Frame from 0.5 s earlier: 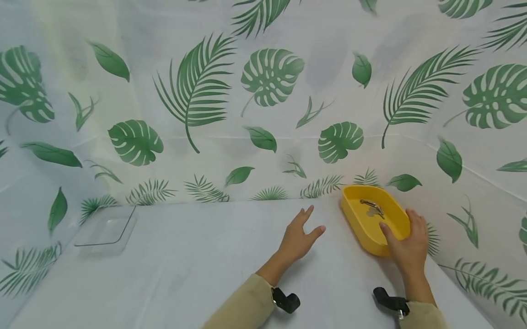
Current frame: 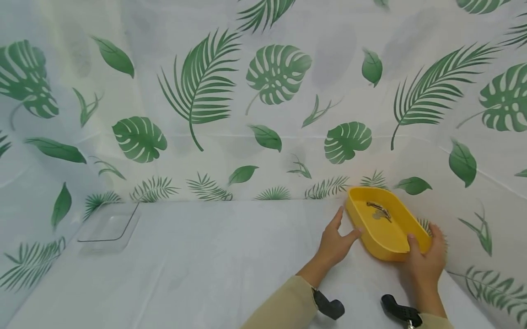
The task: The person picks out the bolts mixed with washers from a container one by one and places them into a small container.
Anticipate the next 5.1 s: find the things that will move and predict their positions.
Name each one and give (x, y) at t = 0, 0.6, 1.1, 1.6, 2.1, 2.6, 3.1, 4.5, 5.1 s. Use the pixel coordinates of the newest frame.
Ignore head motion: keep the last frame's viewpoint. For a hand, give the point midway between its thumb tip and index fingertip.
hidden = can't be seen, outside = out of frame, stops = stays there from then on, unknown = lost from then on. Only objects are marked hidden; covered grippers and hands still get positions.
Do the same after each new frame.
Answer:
yellow plastic tray: (388, 223) (389, 225) (386, 226) (375, 228) (362, 228) (351, 227) (336, 227) (285, 225) (262, 224)
left hand: (360, 216) (381, 227) (376, 229) (365, 231) (349, 229) (334, 227) (319, 227) (266, 226) (244, 227)
right hand: (430, 228) (436, 240) (434, 241) (424, 236) (404, 230) unknown

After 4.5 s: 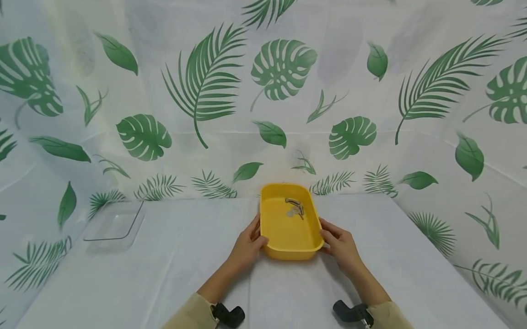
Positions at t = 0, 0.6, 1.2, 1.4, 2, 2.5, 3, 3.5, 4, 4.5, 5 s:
yellow plastic tray: (291, 221) (267, 221) (260, 221) stops
left hand: (272, 223) (250, 224) (242, 224) (243, 224) (260, 205) (277, 198) (281, 210) (283, 210) (286, 211) stops
right hand: (328, 223) (305, 221) (297, 221) stops

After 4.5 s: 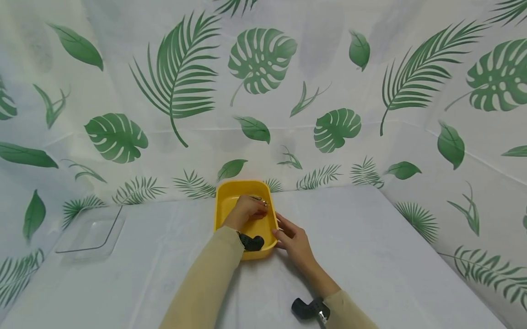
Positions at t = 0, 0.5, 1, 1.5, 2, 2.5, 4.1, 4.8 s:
small metal bolt: hidden hidden (265, 202) (254, 198) (229, 199) (181, 205) hidden hidden
left hand: (275, 207) (275, 206) (275, 203) (262, 197) (238, 198) (193, 204) unknown

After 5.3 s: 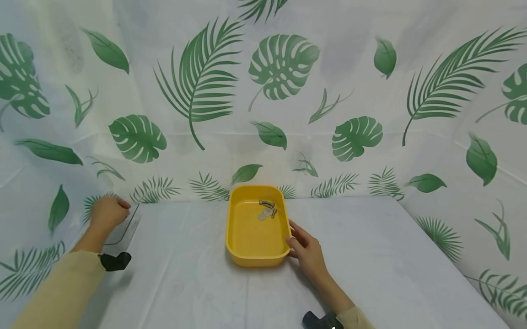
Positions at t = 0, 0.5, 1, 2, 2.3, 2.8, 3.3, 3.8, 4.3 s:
small metal bolt: (273, 213) (273, 213) (273, 213) (273, 213) (273, 213) (275, 210) (276, 208) (272, 201) (252, 199)

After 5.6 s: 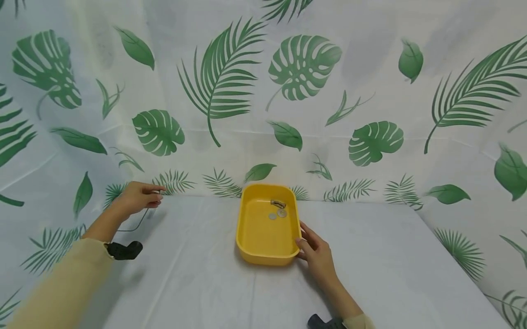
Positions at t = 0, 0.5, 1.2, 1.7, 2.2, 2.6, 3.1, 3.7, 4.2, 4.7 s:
small metal bolt: (163, 192) (139, 200) (143, 208) (143, 210) (144, 213) stops
left hand: (174, 193) (152, 199) (151, 210) (152, 212) (152, 213) (152, 204) (186, 180) (253, 184) (280, 193) (284, 199)

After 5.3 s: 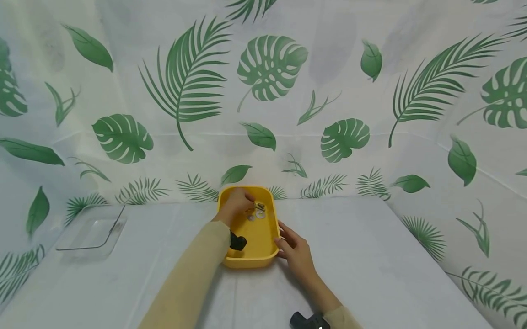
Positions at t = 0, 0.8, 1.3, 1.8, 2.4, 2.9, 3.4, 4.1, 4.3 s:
small metal bolt: (256, 205) (256, 206) (256, 205) (258, 200) (240, 199) (208, 203) (173, 206) (113, 208) (109, 215)
left hand: (264, 203) (265, 207) (265, 206) (268, 199) (250, 198) (219, 201) (186, 203) (125, 206) (121, 214)

